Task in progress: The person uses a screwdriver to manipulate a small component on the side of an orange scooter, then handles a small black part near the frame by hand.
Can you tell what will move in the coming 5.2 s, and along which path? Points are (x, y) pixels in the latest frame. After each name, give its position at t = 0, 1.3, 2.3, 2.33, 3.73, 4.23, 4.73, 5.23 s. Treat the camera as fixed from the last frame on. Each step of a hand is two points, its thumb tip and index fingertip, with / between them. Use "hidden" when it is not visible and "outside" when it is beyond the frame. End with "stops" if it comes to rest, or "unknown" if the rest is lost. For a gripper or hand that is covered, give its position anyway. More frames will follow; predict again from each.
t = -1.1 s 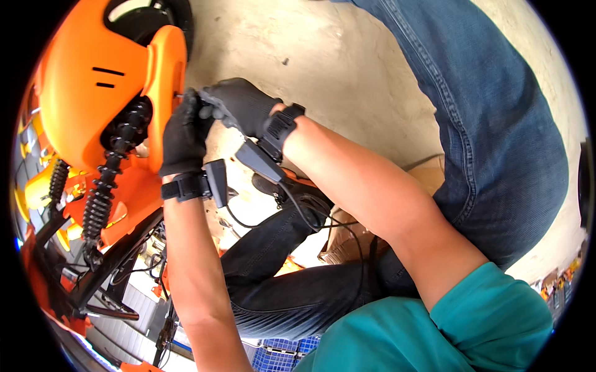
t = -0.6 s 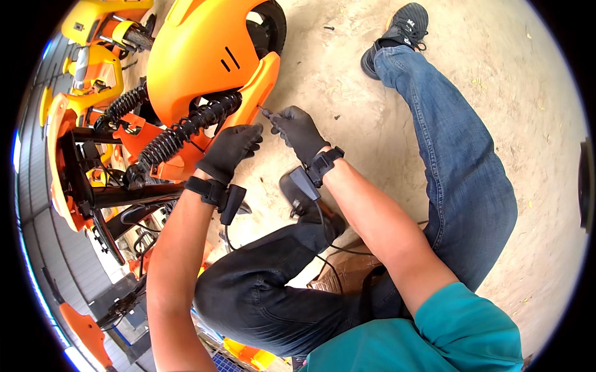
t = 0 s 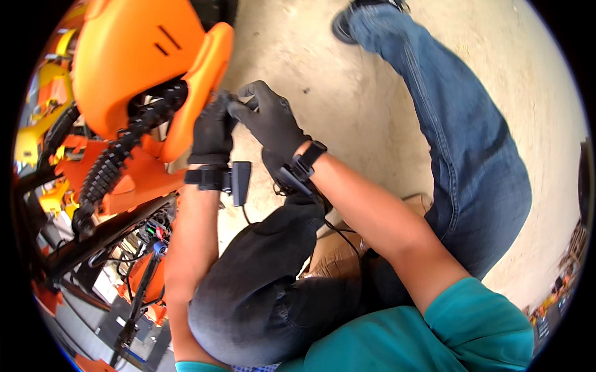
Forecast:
small black screwdriver: (244, 103) (229, 104) (233, 106) (233, 110) (235, 113) (235, 110) (230, 104) (237, 106)
left hand: (229, 116)/(231, 97) (216, 104)/(226, 97) (219, 99)/(232, 98) stops
right hand: (236, 106)/(245, 103) (230, 106)/(233, 113) (232, 111)/(231, 118) (229, 116)/(232, 115) (222, 41)/(226, 26) (242, 93)/(243, 127) (233, 109)/(238, 121) (233, 113)/(236, 113)

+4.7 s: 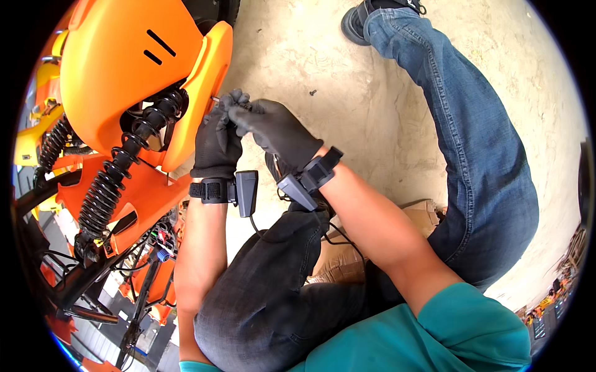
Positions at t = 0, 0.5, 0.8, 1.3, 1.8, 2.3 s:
right hand: (238, 113)/(243, 124) (238, 117)/(241, 117) (246, 97)/(243, 120) (243, 97)/(241, 110) (245, 104)/(248, 124) (244, 108)/(244, 122)

